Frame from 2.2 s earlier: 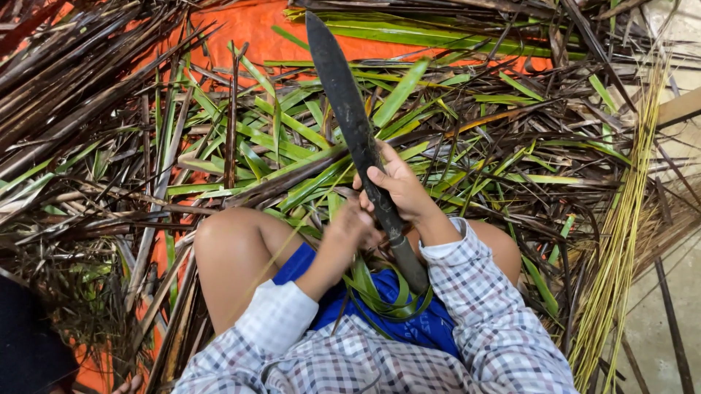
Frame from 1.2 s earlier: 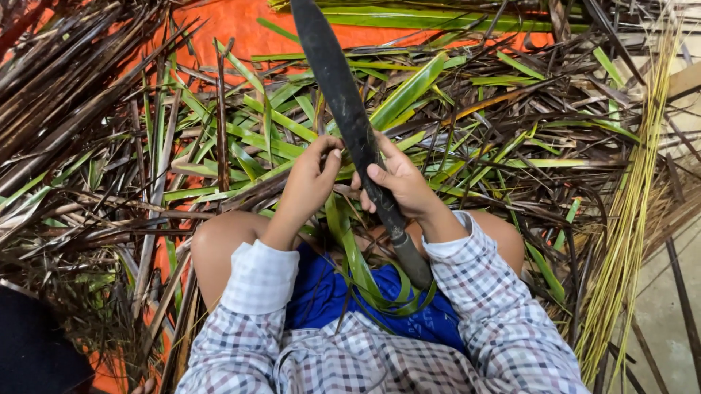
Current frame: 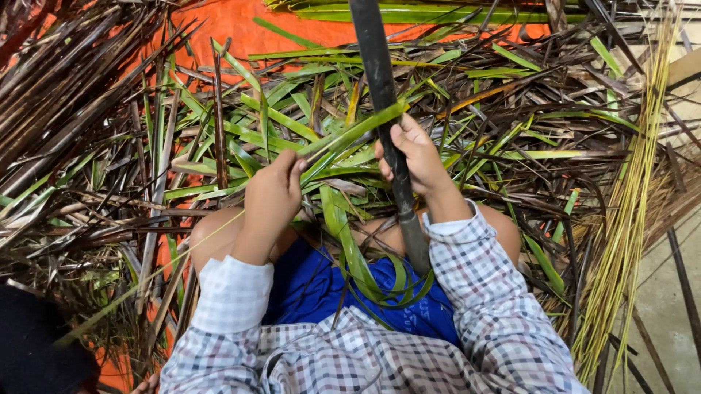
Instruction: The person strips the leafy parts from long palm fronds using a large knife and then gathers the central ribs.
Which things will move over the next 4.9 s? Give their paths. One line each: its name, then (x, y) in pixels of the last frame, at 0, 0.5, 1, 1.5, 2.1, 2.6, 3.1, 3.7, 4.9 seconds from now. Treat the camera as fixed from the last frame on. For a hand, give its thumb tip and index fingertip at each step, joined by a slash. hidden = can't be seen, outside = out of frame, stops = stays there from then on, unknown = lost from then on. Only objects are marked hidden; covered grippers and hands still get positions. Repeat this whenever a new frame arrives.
large dark knife: (386, 109) (377, 118) (392, 122) (313, 151) (403, 123) (319, 148) (414, 145) (389, 165) (389, 165)
green palm frond with thin rib: (274, 186) (266, 218) (269, 206) (283, 187) (269, 201) (268, 204) (242, 229) (325, 236) (623, 272)
left hand: (303, 164)/(302, 169) (309, 189)/(302, 194) (287, 178)/(289, 180) (301, 167)/(311, 170) (295, 170)/(296, 171) (293, 175)/(296, 178) (285, 196)/(282, 197) (348, 231)/(357, 224) (276, 206)/(275, 190)
right hand: (394, 126)/(386, 123) (381, 125)/(377, 127) (396, 134)/(390, 125) (346, 182)/(332, 177) (408, 140)/(402, 127) (353, 184)/(338, 173) (413, 120)/(413, 118) (390, 218)/(382, 207) (620, 330)/(624, 331)

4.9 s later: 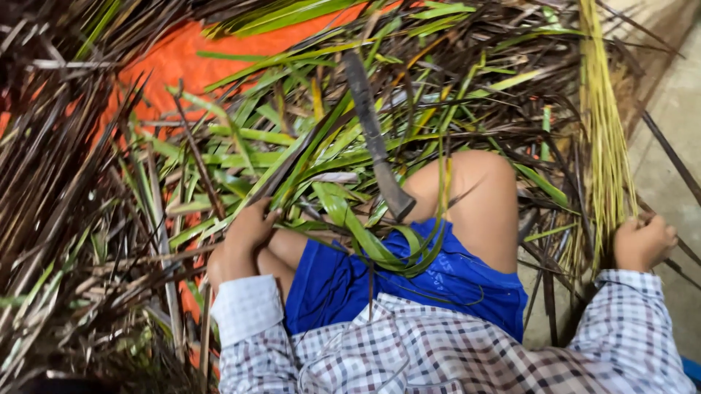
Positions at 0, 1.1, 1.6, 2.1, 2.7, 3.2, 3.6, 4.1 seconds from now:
long green palm frond: (323, 8) (323, 8) outside outside (258, 87) (183, 119) (241, 88) (228, 85)
left hand: (277, 211)/(271, 197) (250, 198)/(244, 163) (231, 158)/(237, 142) (237, 161)/(234, 142) (272, 177)/(272, 165) (253, 157)/(264, 150) (319, 173)/(300, 159) (299, 166)/(286, 159)
right hand: (634, 219)/(638, 218) (331, 29)/(325, 23) (317, 0)/outside (305, 59)/(289, 54) (307, 129)/(291, 121) (379, 127)/(399, 110) (367, 129)/(388, 127) (363, 124)/(370, 135)

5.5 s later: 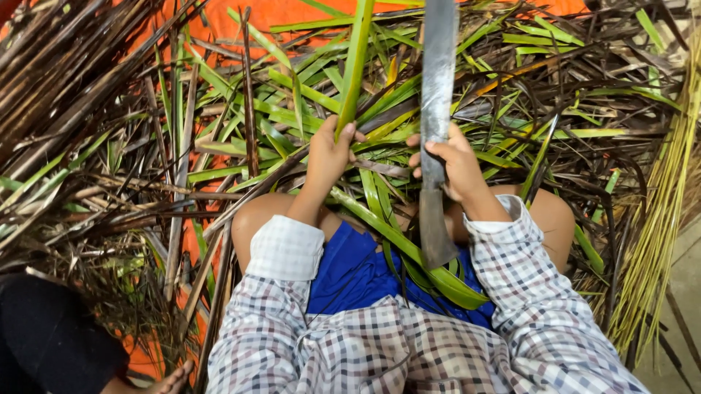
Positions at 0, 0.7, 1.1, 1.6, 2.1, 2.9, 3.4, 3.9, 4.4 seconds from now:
large dark knife: (435, 126) (349, 160) (377, 142) (369, 143) (368, 147) (374, 147) (401, 133) (470, 110) (513, 104)
long green palm frond: (359, 44) (458, 61) (519, 72) (507, 68) (424, 69) (433, 72) (459, 73) (452, 98) (407, 106)
left hand: (351, 125)/(355, 125) (380, 163)/(375, 154) (378, 170)/(378, 158) (374, 162)/(375, 157) (364, 144)/(364, 161) (367, 150)/(369, 167) (364, 167)/(356, 173) (311, 172)/(322, 164) (237, 185)/(247, 177)
right hand: (427, 143)/(429, 126) (377, 200)/(373, 207) (396, 176)/(374, 182) (393, 177)/(372, 183) (390, 176)/(372, 182) (386, 176)/(391, 134) (399, 163)/(411, 122) (446, 120)/(463, 89) (477, 104)/(501, 77)

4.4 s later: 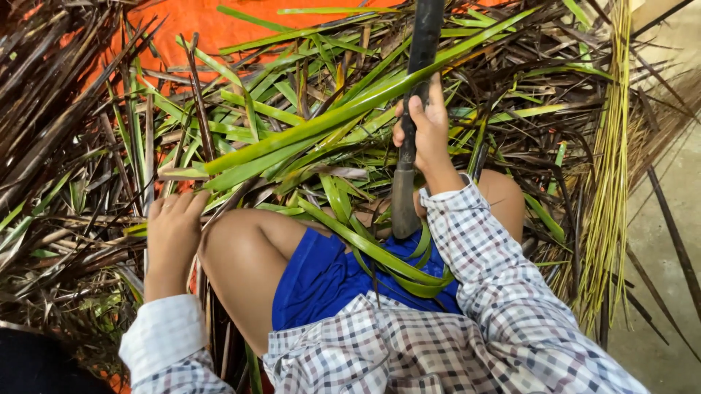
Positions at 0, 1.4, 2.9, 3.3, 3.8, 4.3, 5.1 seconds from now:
large dark knife: (417, 93) (466, 77) (324, 123) (310, 133) (321, 131) (329, 129) (407, 116)
long green palm frond: (356, 107) (285, 164) (364, 42) (434, 85) (454, 60) (420, 59) (407, 77)
left hand: (199, 205)/(208, 196) (128, 295)/(133, 280) (315, 136)/(315, 120) (320, 144)/(327, 134) (318, 149)/(324, 145) (311, 149)/(321, 136) (308, 148)/(314, 134)
right hand: (414, 97)/(435, 69) (464, 75)/(496, 46) (351, 159)/(340, 144) (342, 168)/(330, 158) (346, 160)/(334, 152) (350, 154)/(350, 116) (409, 106)/(406, 83)

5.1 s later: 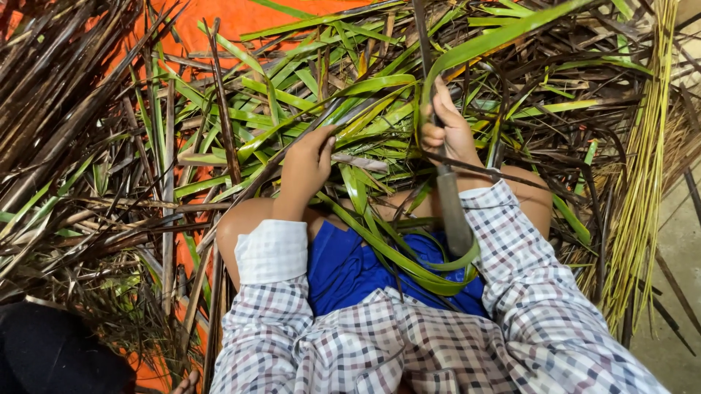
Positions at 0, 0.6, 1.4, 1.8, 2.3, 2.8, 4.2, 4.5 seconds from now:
large dark knife: (434, 109) (360, 139) (354, 148) (370, 126) (400, 113) (425, 101) (443, 92) (444, 93)
long green palm frond: (438, 68) (408, 59) (396, 60) (419, 58) (429, 61) (416, 74) (337, 102) (318, 110)
left hand: (331, 139)/(337, 126) (352, 142)/(358, 131) (349, 138)/(354, 126) (347, 140)/(348, 126) (340, 141)/(345, 123) (311, 149)/(322, 133) (185, 197)/(189, 183) (159, 200)/(162, 192)
right hand: (437, 99)/(435, 75) (364, 160)/(370, 113) (363, 157)/(361, 121) (379, 139)/(381, 103) (407, 119)/(411, 84) (427, 102)/(434, 70) (445, 90)/(455, 60) (446, 89)/(456, 59)

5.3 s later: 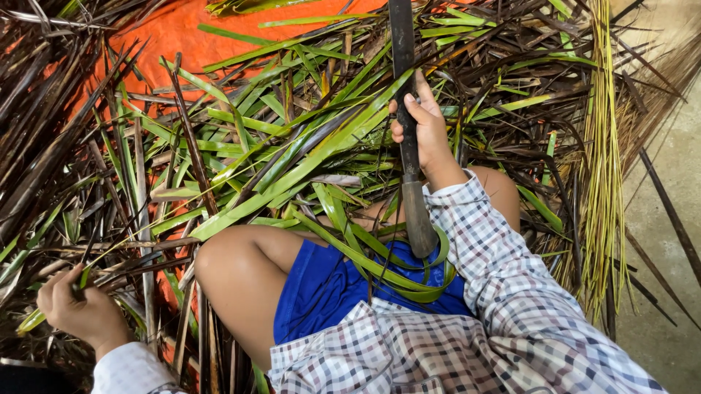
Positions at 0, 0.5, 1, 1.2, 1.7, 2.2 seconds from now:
large dark knife: (406, 101) (416, 95) (435, 84) (441, 81) (450, 72) (336, 96)
long green palm frond: (243, 162) (224, 197) (179, 218) (174, 222) (37, 116) (315, 158)
left hand: (80, 269)/(79, 263) (84, 307)/(76, 290) (76, 328)/(68, 322) (76, 326)/(72, 324) (119, 266)/(113, 257) (291, 126)/(296, 114)
right hand: (406, 97)/(415, 68) (415, 92)/(425, 63) (435, 81)/(448, 54) (443, 78)/(454, 49) (454, 66)/(479, 42) (361, 140)/(363, 86)

